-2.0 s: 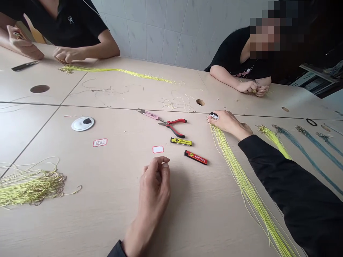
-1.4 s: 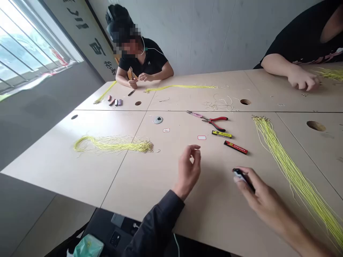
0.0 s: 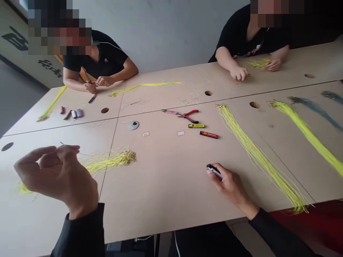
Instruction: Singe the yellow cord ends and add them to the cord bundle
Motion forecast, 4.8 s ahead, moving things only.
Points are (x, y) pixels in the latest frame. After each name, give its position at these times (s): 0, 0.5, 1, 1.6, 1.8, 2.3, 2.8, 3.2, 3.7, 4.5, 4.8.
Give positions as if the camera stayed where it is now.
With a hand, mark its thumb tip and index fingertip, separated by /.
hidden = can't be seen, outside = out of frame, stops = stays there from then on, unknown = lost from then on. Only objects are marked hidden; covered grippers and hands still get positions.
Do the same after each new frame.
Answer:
black and white lighter: (214, 172) (213, 142) (208, 135) (209, 135) (208, 136) (208, 138) (210, 134) (210, 135) (209, 138) (210, 135) (210, 135)
thin yellow cord: (86, 155) (157, 152) (162, 146) (162, 147) stops
left hand: (73, 147)/(63, 147) (196, 141)/(194, 130) (195, 137)/(195, 135) (196, 138)/(197, 141) stops
right hand: (209, 172)/(210, 173) (205, 140)/(203, 143) (199, 133)/(198, 137) (200, 134)/(199, 138) (201, 135)/(199, 139) (200, 136)/(199, 139) (202, 134)/(201, 138) (202, 134)/(201, 137) (201, 138)/(201, 140) (202, 135)/(200, 138) (202, 134)/(202, 137)

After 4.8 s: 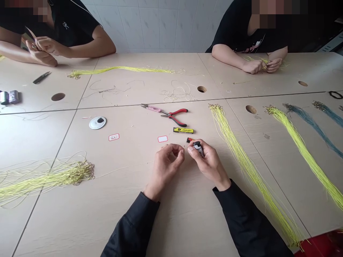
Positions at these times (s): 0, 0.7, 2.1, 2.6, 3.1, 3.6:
black and white lighter: (199, 149) (197, 150) (195, 152) (190, 154) (196, 147) (197, 149)
right hand: (189, 148)/(188, 150) (188, 151)/(189, 153) (195, 143)/(194, 159) (190, 146)/(199, 161) (189, 147)/(184, 147) (186, 148)/(185, 153)

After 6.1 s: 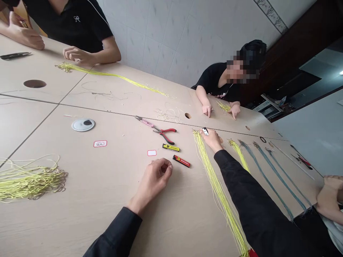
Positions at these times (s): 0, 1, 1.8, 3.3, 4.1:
black and white lighter: (205, 131) (184, 160) (199, 160) stops
red lighter: (182, 161) (182, 161) (182, 161) (182, 166) (188, 171)
thin yellow cord: hidden hidden hidden (42, 196) (115, 175)
left hand: (172, 167)/(171, 171) (166, 165)/(171, 163) (48, 195)/(59, 189) (114, 150)/(120, 149) (174, 162)/(171, 156)
right hand: (201, 133)/(199, 133) (185, 158)/(185, 149) (184, 157)/(183, 154) (175, 162)/(177, 160) (175, 165)/(171, 162)

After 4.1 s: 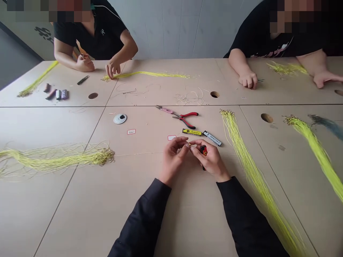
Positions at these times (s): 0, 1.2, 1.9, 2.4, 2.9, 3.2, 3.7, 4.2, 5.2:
red lighter: (203, 153) (206, 150) (205, 146) (203, 147) (203, 148) (203, 148) (201, 143) (194, 150) (201, 150)
thin yellow cord: (138, 153) (146, 156) (146, 155) (146, 156) (147, 156) (147, 155) stops
left hand: (189, 144)/(187, 139) (190, 149)/(190, 152) (189, 146)/(189, 149) (191, 150)/(190, 152) (190, 150)/(190, 152) (190, 150)/(190, 152) (188, 147)/(187, 149) (189, 149)/(188, 152) (185, 146)/(183, 148)
right hand: (191, 147)/(189, 145) (194, 148)/(192, 148) (195, 144)/(193, 145) (193, 145)/(192, 147) (194, 145)/(192, 147) (193, 146)/(191, 148) (197, 144)/(194, 142) (195, 142)/(200, 156) (187, 149)/(188, 157)

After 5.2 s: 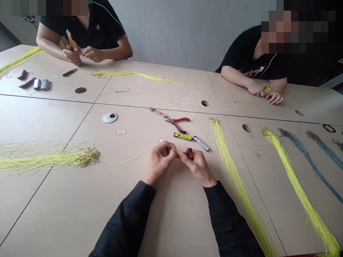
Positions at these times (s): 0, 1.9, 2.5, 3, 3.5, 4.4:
black and white lighter: (201, 143) (201, 143) (201, 143) (202, 147) (201, 147) (191, 156)
red lighter: (190, 154) (255, 196) (205, 136) stops
left hand: (175, 149)/(174, 152) (188, 125)/(191, 125) (72, 175)/(76, 172) (86, 173)/(93, 169) (86, 172)/(93, 172) (107, 164)/(111, 164)
right hand: (178, 153)/(178, 161) (252, 198)/(247, 190) (200, 139)/(202, 137) (197, 148)/(200, 145) (202, 149)/(201, 146) (191, 152)/(186, 151)

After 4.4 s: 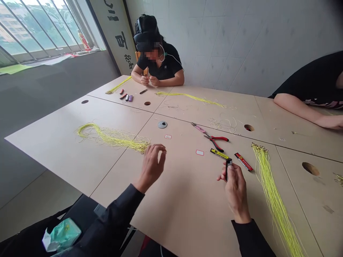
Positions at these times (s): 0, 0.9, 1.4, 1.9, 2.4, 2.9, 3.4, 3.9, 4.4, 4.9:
black and white lighter: (228, 170) (231, 168) (231, 169) (232, 169) (232, 169) (231, 168) (233, 163) (224, 170) (227, 168) (224, 170)
thin yellow cord: (146, 148) (175, 157) stops
left hand: (165, 153)/(166, 154) (217, 163)/(218, 159) (218, 165)/(216, 168) (220, 165)/(218, 169) stops
right hand: (229, 165)/(223, 165) (222, 164)/(220, 169) (222, 164)/(221, 168) (223, 164)/(221, 168) (223, 164)/(221, 168) (223, 164)/(221, 166) (230, 163)/(226, 162) (227, 164)/(228, 179) (231, 162)/(224, 173) (227, 163)/(226, 177)

